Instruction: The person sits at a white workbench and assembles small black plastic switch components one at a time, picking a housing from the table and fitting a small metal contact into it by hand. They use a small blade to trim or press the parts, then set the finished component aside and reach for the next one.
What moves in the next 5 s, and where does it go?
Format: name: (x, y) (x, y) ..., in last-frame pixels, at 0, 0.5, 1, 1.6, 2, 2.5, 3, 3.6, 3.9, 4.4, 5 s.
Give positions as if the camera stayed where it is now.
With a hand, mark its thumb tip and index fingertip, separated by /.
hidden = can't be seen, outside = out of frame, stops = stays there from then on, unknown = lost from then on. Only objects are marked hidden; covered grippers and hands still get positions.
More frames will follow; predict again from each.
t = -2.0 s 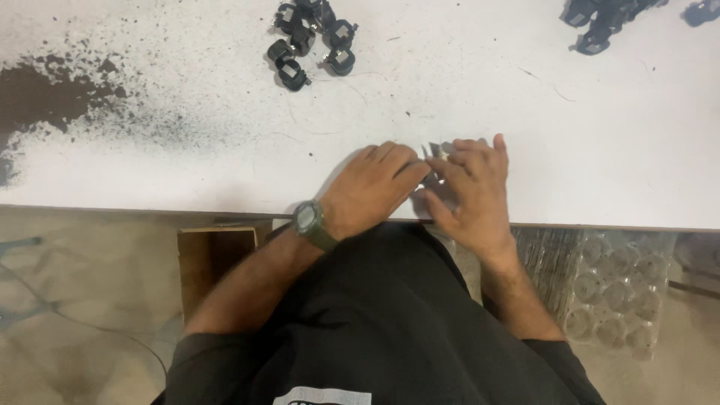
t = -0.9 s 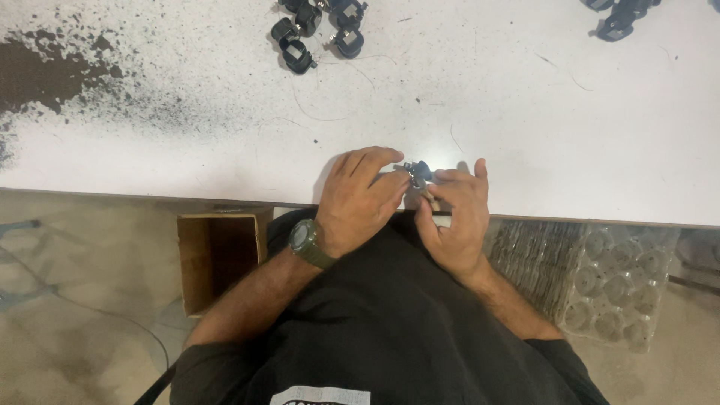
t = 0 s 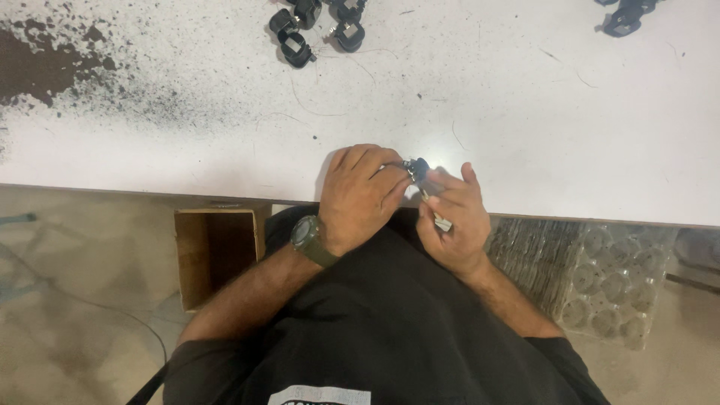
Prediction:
small blade with yellowish taped grip: (435, 211) (433, 201) (419, 174) (432, 152) (429, 154) (446, 154) (441, 158) (433, 158) (434, 160) (433, 161) (445, 162)
small black plastic switch component: (417, 170) (421, 165) (421, 152) (428, 167) (426, 170) (422, 172) (424, 174) (422, 176) (423, 176) stops
left hand: (403, 183)/(400, 176) (406, 178)/(409, 168) (398, 169)/(396, 152) (404, 168)/(399, 162) (399, 173)/(390, 169) (396, 158)/(396, 156) (403, 173)/(401, 168) (397, 179)/(397, 171) (393, 182)/(395, 175) (402, 175)/(403, 168) (401, 181)/(397, 173)
right hand: (423, 201)/(431, 198) (426, 192)/(426, 186) (426, 185)/(422, 172) (415, 188)/(424, 164) (414, 191)/(423, 165) (428, 187)/(436, 165) (423, 189)/(433, 169) (414, 192)/(428, 171) (414, 192)/(430, 172) (415, 194)/(427, 172) (424, 198)/(439, 177)

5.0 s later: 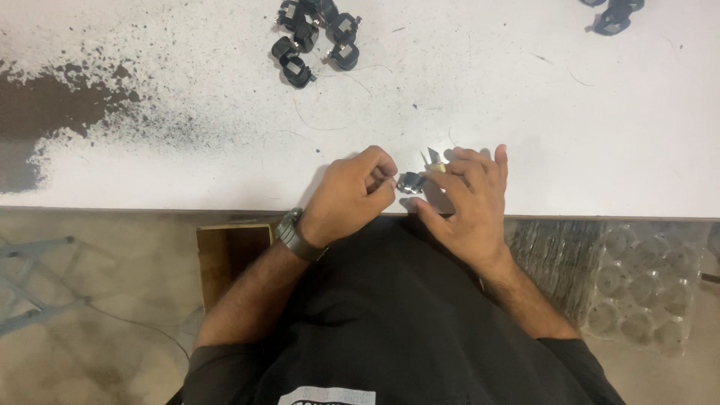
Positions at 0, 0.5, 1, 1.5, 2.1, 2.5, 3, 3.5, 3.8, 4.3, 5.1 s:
small blade with yellowish taped grip: (436, 163) (430, 213) (430, 217) (431, 221) (498, 148) (444, 154) (437, 169) (438, 168) (446, 172) (429, 206) (431, 216)
small black plastic switch component: (411, 182) (415, 185) (415, 186) (416, 188) (539, 117) (654, 50) stops
small black plastic switch component: (296, 72) (296, 72) (296, 72) (296, 72) (296, 71) (377, 171) (416, 177) (418, 176) (416, 176) stops
left hand: (393, 184)/(389, 176) (399, 187)/(395, 183) (401, 195)/(396, 190) (402, 195)/(398, 192) (317, 70)/(283, 75) (375, 171)/(378, 155) (372, 219)/(365, 223) (399, 197)/(408, 177) (400, 192)/(401, 179) (400, 193)/(401, 183) (400, 188)/(397, 185)
right hand: (419, 200)/(431, 178) (420, 212)/(431, 201) (423, 210)/(427, 205) (424, 214)/(424, 207) (503, 156)/(512, 146) (441, 183)/(437, 166) (414, 193)/(433, 175) (416, 192)/(434, 176) (432, 191)/(436, 181) (421, 204)/(428, 193) (420, 207)/(424, 205)

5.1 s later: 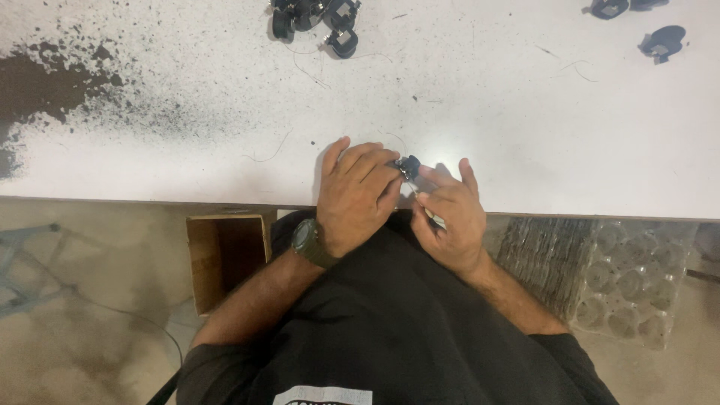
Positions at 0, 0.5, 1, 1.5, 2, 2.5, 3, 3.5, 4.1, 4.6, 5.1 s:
small blade with yellowish taped grip: (428, 209) (427, 203) (433, 150) (424, 158) (436, 170) (433, 212) (580, 109) (496, 126) (437, 152) (432, 194) (432, 201)
small black plastic switch component: (408, 168) (410, 168) (407, 166) (406, 177) (410, 173) (413, 177) (508, 127) (639, 59) stops
small black plastic switch component: (341, 13) (341, 13) (341, 13) (341, 13) (341, 13) (341, 13) (341, 13) (378, 95) (417, 165) stops
left hand: (396, 180)/(394, 176) (394, 181)/(396, 175) (387, 177)/(388, 164) (394, 179)/(393, 170) (395, 184)/(384, 182) (399, 190)/(391, 185) (325, 95)/(292, 63) (382, 109)/(375, 93) (397, 183)/(400, 171) (398, 185)/(398, 173) (406, 185)/(405, 178)
right hand: (417, 199)/(422, 197) (418, 192)/(418, 185) (408, 182)/(420, 159) (406, 195)/(413, 173) (424, 188)/(423, 177) (421, 201)/(425, 192) (569, 120)/(590, 106) (497, 147)/(490, 134) (415, 182)/(429, 161) (423, 194)/(429, 185) (421, 197)/(427, 188)

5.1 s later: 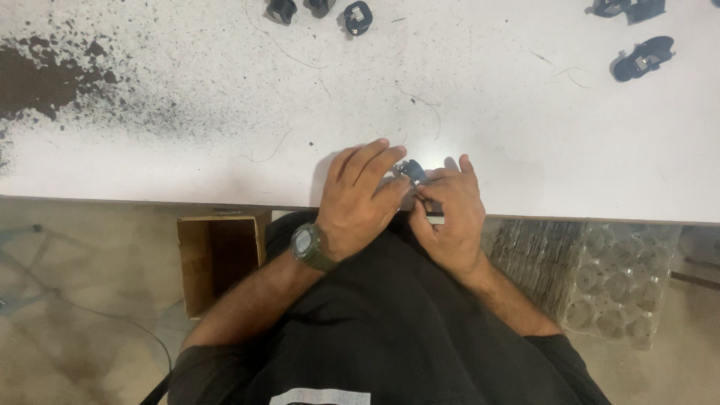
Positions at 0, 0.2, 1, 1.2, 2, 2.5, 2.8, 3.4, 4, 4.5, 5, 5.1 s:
small blade with yellowish taped grip: (428, 204) (427, 204) (427, 204) (427, 207) (429, 206) (427, 206) (425, 214) (425, 201) (431, 151) (423, 161) stops
left hand: (402, 188)/(402, 181) (396, 184)/(394, 178) (401, 189)/(405, 179) (396, 183)/(395, 177) (400, 189)/(400, 179) (397, 186)/(396, 178) (395, 184)/(393, 178) (390, 185)/(387, 175) (399, 188)/(402, 177) (394, 189)/(391, 186) (395, 190)/(392, 182) (394, 183)/(389, 174)
right hand: (417, 200)/(423, 190) (418, 199)/(423, 191) (418, 200)/(422, 191) (417, 200)/(421, 193) (420, 198)/(424, 190) (417, 198)/(422, 194) (416, 204)/(421, 204) (420, 194)/(419, 190) (421, 190)/(424, 164) (408, 195)/(416, 171) (404, 200)/(412, 177) (405, 198)/(413, 177)

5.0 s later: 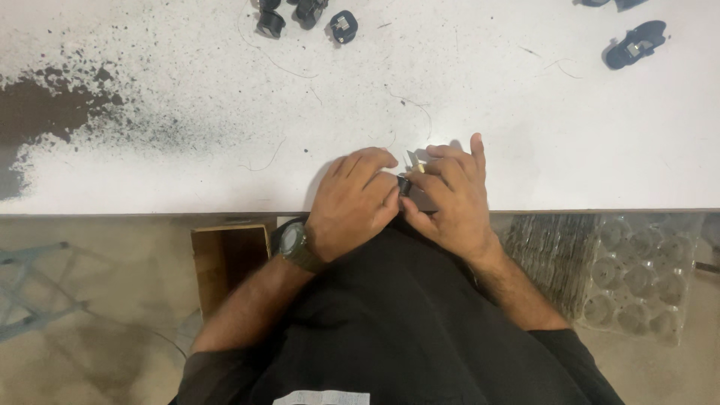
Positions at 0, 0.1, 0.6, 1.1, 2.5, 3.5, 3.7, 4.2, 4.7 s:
small blade with yellowish taped grip: (416, 164) (417, 162) (430, 178) (425, 217) (419, 157) (455, 143) (454, 143) (454, 140) (468, 54)
small black plastic switch component: (404, 186) (403, 184) (407, 181) (409, 184) (653, 4) stops
small black plastic switch component: (343, 27) (343, 27) (343, 27) (343, 27) (408, 184) (406, 168) stops
left hand: (392, 191)/(389, 183) (391, 184)/(386, 176) (393, 188)/(383, 187) (398, 194)/(390, 190) (401, 196)/(407, 174) (369, 177)/(356, 163) stops
right hand: (404, 200)/(410, 178) (405, 199)/(412, 177) (426, 194)/(428, 188) (415, 206)/(418, 201) (410, 199)/(413, 167) (446, 164)/(452, 154) (443, 162)/(448, 153) (443, 159)/(448, 152) (456, 155)/(471, 125)

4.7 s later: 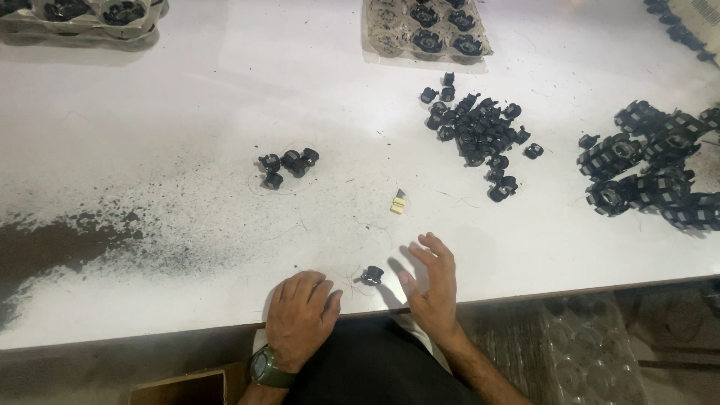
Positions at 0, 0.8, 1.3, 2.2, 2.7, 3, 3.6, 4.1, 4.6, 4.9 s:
dark blue cloth: hidden hidden hidden hidden hidden hidden (396, 266) (392, 284) (395, 279) (407, 297)
left hand: (337, 297)/(327, 286) (417, 386)/(390, 298) (393, 354)/(388, 345) (323, 301)/(317, 291) (329, 313)/(323, 311) (327, 301)/(323, 295) (394, 302)/(371, 244) (381, 280)/(367, 249) (381, 305)/(390, 287) (387, 360)/(400, 311)
right hand: (404, 273)/(411, 250) (389, 271)/(339, 271) (360, 340)/(366, 286) unknown

